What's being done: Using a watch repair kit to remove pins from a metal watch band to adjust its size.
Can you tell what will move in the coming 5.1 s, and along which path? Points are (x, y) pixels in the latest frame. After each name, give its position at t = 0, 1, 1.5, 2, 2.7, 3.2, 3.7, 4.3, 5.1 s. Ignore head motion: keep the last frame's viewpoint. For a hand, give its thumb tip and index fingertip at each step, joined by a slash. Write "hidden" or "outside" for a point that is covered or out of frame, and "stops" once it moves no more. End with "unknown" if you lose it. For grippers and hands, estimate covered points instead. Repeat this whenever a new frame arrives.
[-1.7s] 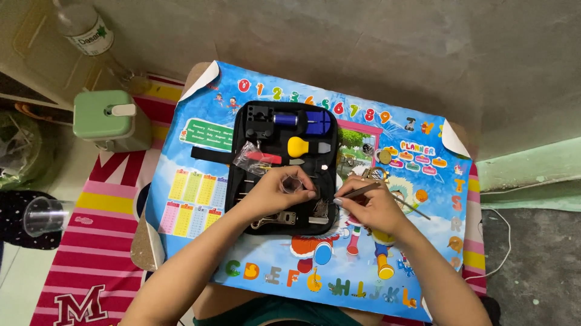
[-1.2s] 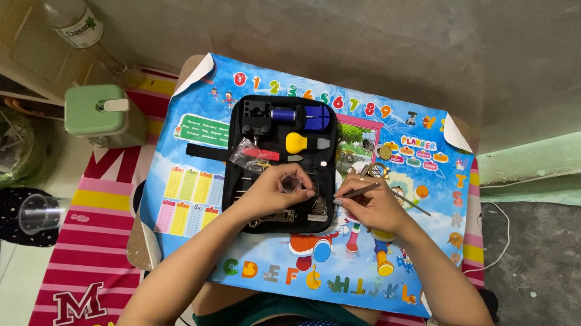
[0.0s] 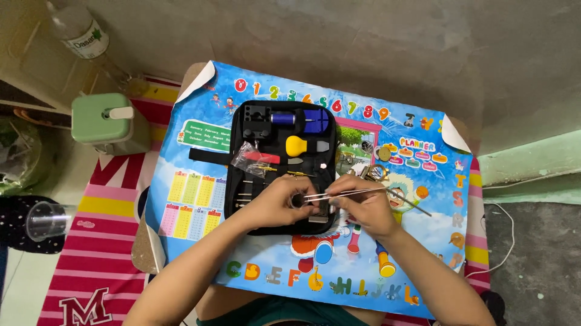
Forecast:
metal tweezers: (345, 193) (350, 228) (368, 213) (372, 197) (357, 200) (371, 197) (369, 189) (361, 195) (368, 195)
small clear plastic vial: (299, 199) (294, 188) (293, 175) (292, 171) (298, 177) (311, 194) (312, 199) (296, 180) (302, 188)
left hand: (313, 213)/(312, 206) (307, 212)/(310, 181) (305, 193)/(311, 164) (304, 192)/(310, 159) (304, 193)/(315, 169) (306, 211)/(325, 194) (307, 216)/(326, 204) (304, 195)/(312, 179) (309, 206)/(316, 192)
right hand: (331, 198)/(331, 193) (332, 206)/(330, 207) (346, 199)/(344, 194) (349, 195)/(343, 194) (332, 202)/(333, 204) (358, 203)/(356, 206) (359, 189)/(358, 188) (338, 200)/(335, 200) (358, 198)/(358, 198)

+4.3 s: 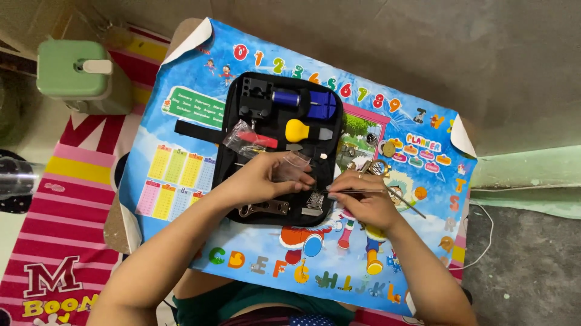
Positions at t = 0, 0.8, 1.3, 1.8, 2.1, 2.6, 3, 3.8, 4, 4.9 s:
metal tweezers: (358, 192) (366, 193) (368, 185) (348, 193) (346, 192) (348, 193) (345, 192) (361, 181) (363, 181) (349, 191)
small clear plastic vial: (290, 169) (296, 179) (308, 191) (285, 165) (287, 168) (286, 166) (285, 167) (303, 187) (294, 173) (291, 173)
left hand: (298, 186)/(308, 169) (303, 199)/(311, 185) (306, 206)/(319, 199) (296, 175)/(302, 166) (299, 178)/(305, 171) (297, 177)/(303, 168) (297, 179)/(303, 169) (308, 204)/(315, 197) (306, 189)/(312, 184) (303, 187)/(308, 180)
right hand: (333, 194)/(330, 194) (355, 195)/(355, 195) (356, 184)/(356, 183) (322, 200)/(322, 199) (323, 199)/(323, 200) (324, 199)/(323, 201) (324, 200)/(323, 201) (349, 182)/(349, 179) (339, 185)/(341, 185) (330, 197)/(330, 197)

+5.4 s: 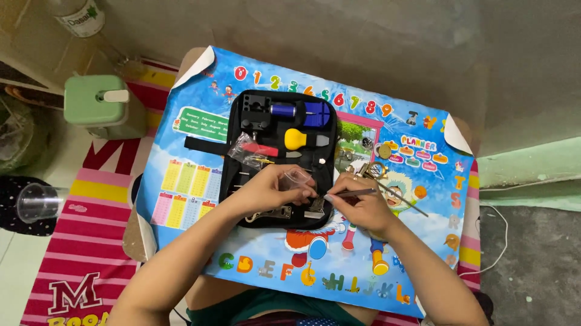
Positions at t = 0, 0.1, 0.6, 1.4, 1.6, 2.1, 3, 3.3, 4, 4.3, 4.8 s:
metal tweezers: (351, 194) (349, 194) (365, 190) (351, 193) (349, 197) (358, 193) (349, 191) (346, 195) (366, 172) (358, 181) (348, 196)
small clear plastic vial: (293, 179) (293, 178) (301, 188) (288, 178) (290, 178) (294, 183) (290, 178) (289, 178) (292, 182) (299, 189) (288, 180)
right hand: (328, 198)/(329, 199) (328, 199)/(329, 201) (354, 191)/(355, 191) (329, 205)/(329, 205) (327, 207)/(326, 207) (344, 200)/(346, 203) (328, 200)/(329, 199) (326, 204)/(323, 203) (353, 173)/(354, 178) (346, 180)/(349, 180) (327, 206)/(326, 205)

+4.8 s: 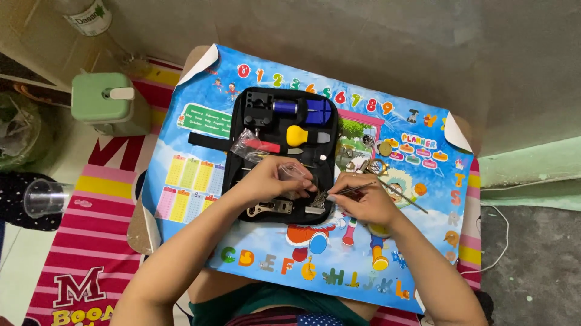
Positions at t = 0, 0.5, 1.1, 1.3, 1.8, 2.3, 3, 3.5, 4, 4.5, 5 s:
metal tweezers: (350, 189) (371, 181) (372, 171) (359, 181) (353, 184) (353, 185) (358, 183) (356, 185) (350, 183) (347, 187) (343, 196)
small clear plastic vial: (291, 173) (295, 180) (295, 173) (289, 166) (292, 171) (299, 186) (290, 174) (292, 174) (292, 172) (290, 172) (295, 173)
left hand: (309, 185)/(311, 180) (312, 195)/(314, 187) (314, 186)/(315, 182) (309, 174)/(309, 173) (314, 181)/(313, 178) (314, 205)/(313, 197) (311, 188)/(309, 181) stops
right hand: (330, 199)/(329, 198) (356, 184)/(358, 185) (352, 173)/(354, 175) (336, 188)/(337, 188) (332, 186)/(332, 189) (339, 185)/(342, 184) (333, 194)/(334, 193) (334, 194)/(335, 195) (331, 195)/(332, 197) stops

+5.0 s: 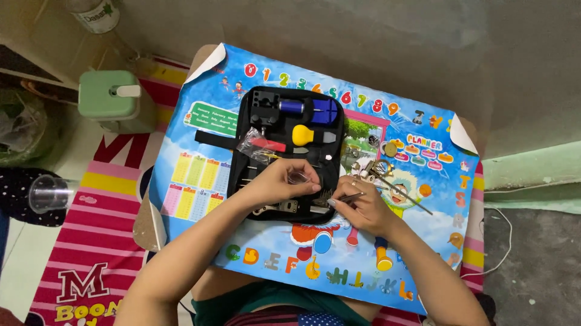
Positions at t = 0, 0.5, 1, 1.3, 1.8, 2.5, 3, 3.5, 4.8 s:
metal tweezers: (346, 199) (346, 196) (339, 197) (342, 194) (353, 190) (372, 190) (372, 185) (359, 188) (358, 192)
left hand: (317, 189)/(316, 185) (317, 190)/(316, 186) (316, 191)/(316, 187) (314, 191)/(315, 187) (315, 192)/(316, 189) (316, 207)/(320, 194) (317, 205)/(319, 196) (318, 193)/(319, 193) (315, 199)/(313, 194)
right hand: (331, 199)/(333, 202) (331, 194)/(333, 198) (329, 194)/(332, 198) (329, 192)/(330, 194) (331, 190)/(333, 193) (349, 187)/(350, 191) (350, 183)/(352, 185) (339, 185)/(340, 190) (339, 187)/(340, 194)

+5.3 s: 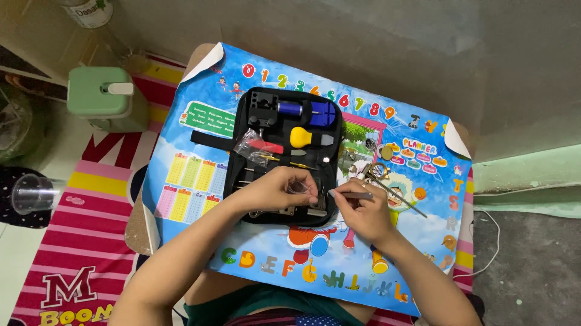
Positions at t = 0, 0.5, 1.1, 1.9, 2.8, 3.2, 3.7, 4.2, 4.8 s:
metal tweezers: (352, 196) (371, 198) (372, 184) (367, 188) (360, 190) (357, 188) (366, 183) (348, 191) (352, 191)
right hand: (334, 189)/(333, 197) (348, 193)/(346, 196) (345, 182)/(347, 186) (349, 186)/(350, 188) (336, 189)/(335, 193) (337, 191)/(335, 193) (348, 184)/(349, 187) (329, 190)/(333, 189) (335, 193)/(334, 196)

